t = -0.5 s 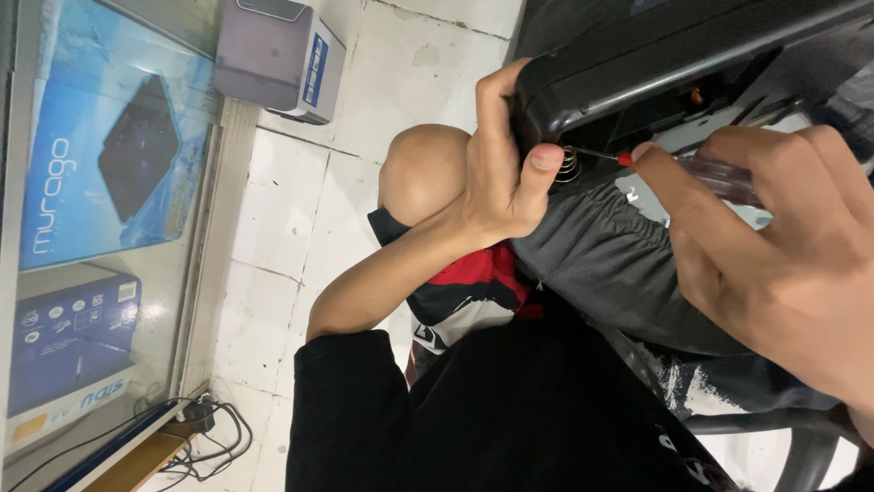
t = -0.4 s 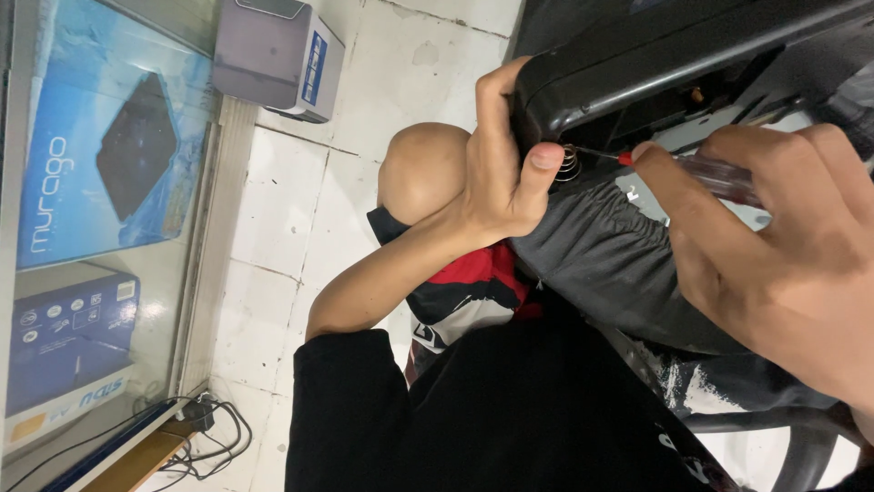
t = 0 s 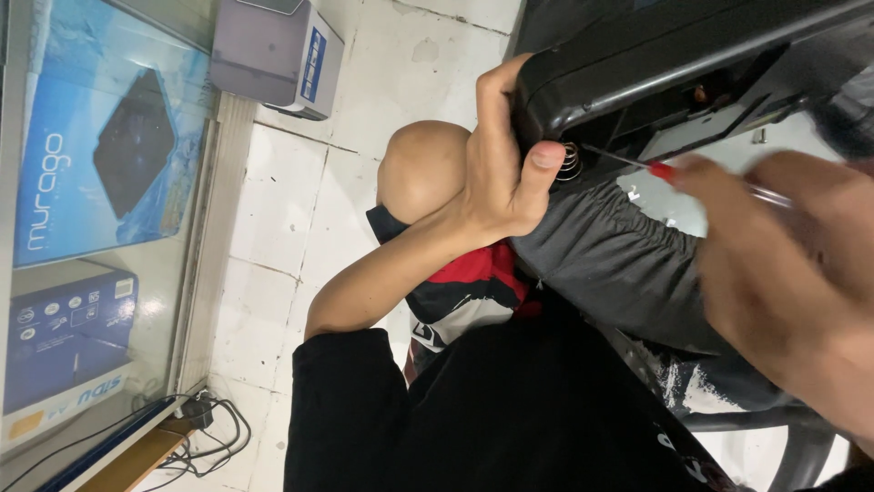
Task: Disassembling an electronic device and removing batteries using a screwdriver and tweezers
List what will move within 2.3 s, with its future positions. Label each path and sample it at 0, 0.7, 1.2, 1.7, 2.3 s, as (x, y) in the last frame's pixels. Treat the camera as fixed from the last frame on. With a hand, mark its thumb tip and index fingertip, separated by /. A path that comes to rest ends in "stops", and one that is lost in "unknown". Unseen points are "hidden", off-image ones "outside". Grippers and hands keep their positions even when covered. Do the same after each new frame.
black electronic device: (696, 64) (785, 74) (796, 113) (774, 127) (804, 109)
screwdriver with clear and red handle: (703, 183) (747, 178) stops
left hand: (546, 150)/(529, 64) (574, 200)/(566, 86) (627, 226)/(594, 109) (582, 232)/(588, 123) (613, 207)/(599, 113)
right hand: (752, 202)/(683, 169) (669, 248)/(687, 217) (664, 200)/(656, 220) (651, 228)/(643, 217) (647, 233)/(648, 207)

